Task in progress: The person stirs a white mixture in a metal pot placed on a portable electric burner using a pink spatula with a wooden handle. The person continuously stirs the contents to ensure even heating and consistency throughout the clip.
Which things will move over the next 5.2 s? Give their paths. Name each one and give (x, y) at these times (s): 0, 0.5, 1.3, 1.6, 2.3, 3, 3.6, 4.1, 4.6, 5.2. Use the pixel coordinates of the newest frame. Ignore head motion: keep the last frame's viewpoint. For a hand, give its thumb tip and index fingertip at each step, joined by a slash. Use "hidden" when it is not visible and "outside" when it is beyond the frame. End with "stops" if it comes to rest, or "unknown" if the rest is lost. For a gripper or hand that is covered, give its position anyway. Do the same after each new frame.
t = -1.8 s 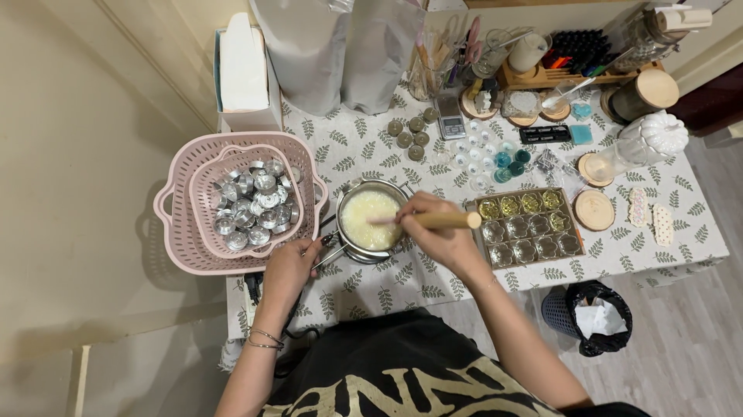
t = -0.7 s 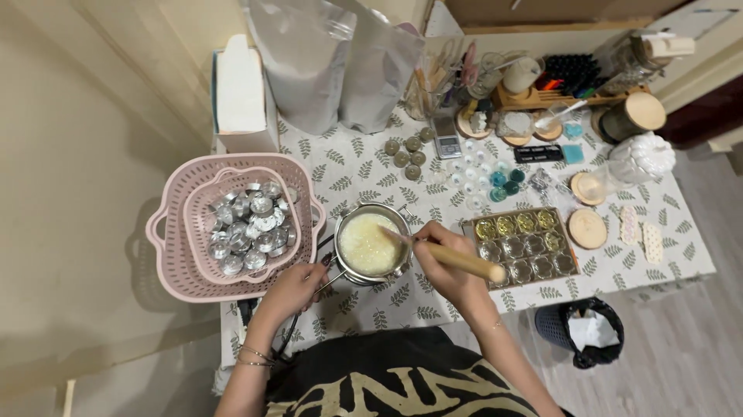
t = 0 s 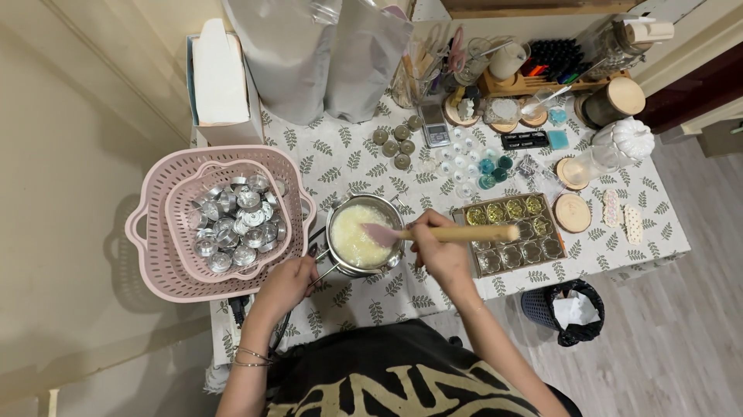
pink spatula with wooden handle: (437, 234) (428, 235) (429, 250) (427, 248) (428, 231) (410, 221) (407, 215) (423, 224) (377, 237) (396, 188)
right hand: (417, 224)/(412, 235) (407, 229)/(409, 231) (404, 241)/(406, 250) (405, 240)/(405, 248) (408, 225)/(410, 227) (389, 225)/(384, 225) (386, 218)/(379, 219) (404, 248)/(397, 246) (368, 266)/(363, 264) (382, 206)/(384, 201)

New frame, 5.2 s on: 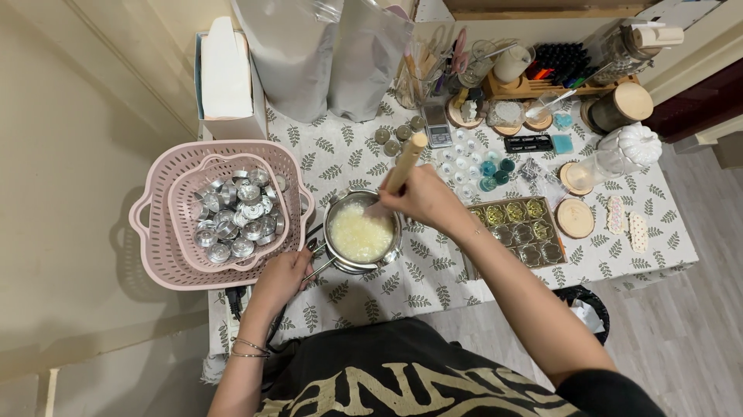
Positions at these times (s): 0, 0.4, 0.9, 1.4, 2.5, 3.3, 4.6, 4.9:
pink spatula with wooden handle: (396, 180) (425, 213) (387, 219) (383, 185) (420, 204) (462, 210) (451, 189) (442, 185)
right hand: (382, 197)/(384, 192) (400, 218)/(416, 225) (363, 224)/(368, 231) (364, 195)/(376, 188) (391, 208)/(400, 211) (424, 210)/(430, 219) (417, 183)/(422, 201) (410, 184)/(415, 202)

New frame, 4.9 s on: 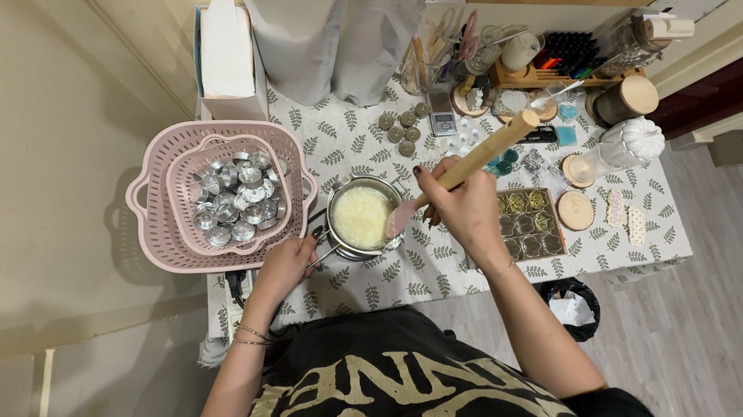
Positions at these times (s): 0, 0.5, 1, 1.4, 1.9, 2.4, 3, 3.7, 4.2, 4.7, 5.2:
pink spatula with wooden handle: (456, 175) (389, 187) (421, 217) (440, 213) (457, 213) (475, 209) (487, 215) (466, 210) (491, 203) (502, 200) (531, 230)
right hand: (423, 173)/(427, 192) (365, 193)/(378, 195) (398, 222)/(401, 226) (421, 220)/(411, 211) (448, 220)/(441, 216) (452, 217)/(446, 220) (460, 225)/(454, 225) (463, 200)/(457, 204) (476, 192)/(470, 197) (477, 190)/(474, 197) (513, 217)/(506, 220)

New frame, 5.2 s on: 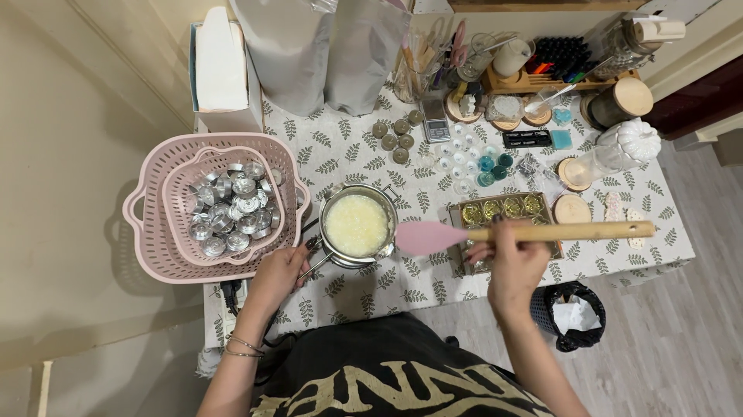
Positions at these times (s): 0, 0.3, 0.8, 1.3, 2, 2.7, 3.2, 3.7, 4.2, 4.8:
pink spatula with wooden handle: (520, 234) (502, 249) (485, 237) (453, 180) (391, 176) (414, 184) (412, 196) (406, 195) (421, 190) (398, 197)
right hand: (501, 221)/(495, 225) (485, 237)/(481, 242) (468, 223)/(464, 227) (430, 186)/(427, 183) (376, 191)/(387, 189) (391, 192)/(392, 187) (393, 205)/(395, 197) (390, 205)/(392, 200) (404, 194)/(404, 190) (381, 212)/(374, 208)

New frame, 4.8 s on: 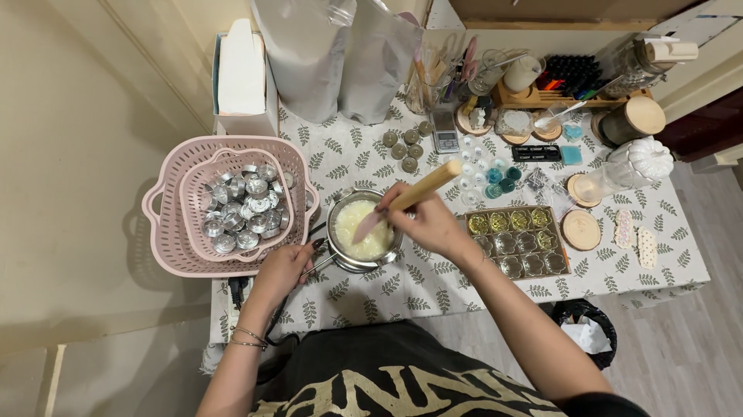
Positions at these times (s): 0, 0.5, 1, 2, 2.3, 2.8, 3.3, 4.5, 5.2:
pink spatula with wooden handle: (405, 200) (412, 184) (433, 207) (425, 227) (410, 231) (409, 224) (402, 229) (403, 219) (421, 215)
right hand: (388, 214)/(381, 210) (396, 189)/(392, 190) (414, 202)/(414, 207) (401, 227)/(402, 227) (385, 230)/(389, 235) (384, 220)/(389, 225) (378, 228)/(384, 228) (381, 216)/(387, 219) (401, 210)/(403, 216)

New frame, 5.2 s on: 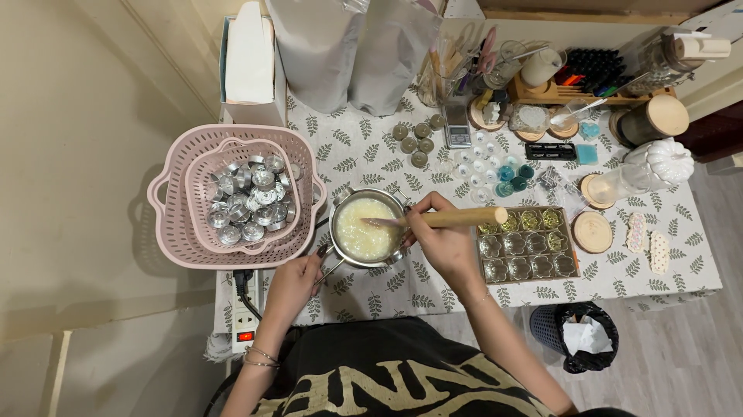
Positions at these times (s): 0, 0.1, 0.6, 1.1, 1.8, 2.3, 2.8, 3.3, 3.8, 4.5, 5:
pink spatula with wooden handle: (432, 219) (431, 220) (416, 231) (424, 220) (435, 215) (431, 223) (413, 232) (410, 219) (438, 212) (410, 207) (383, 193)
right hand: (411, 213)/(413, 219) (410, 212)/(412, 219) (395, 230)/(397, 236) (402, 211)/(403, 220) (409, 202)/(410, 211) (408, 215)/(410, 220) (390, 231)/(392, 236) (386, 215)/(388, 218) (415, 209)/(414, 211) (390, 221)/(392, 217) (367, 207)/(372, 199)

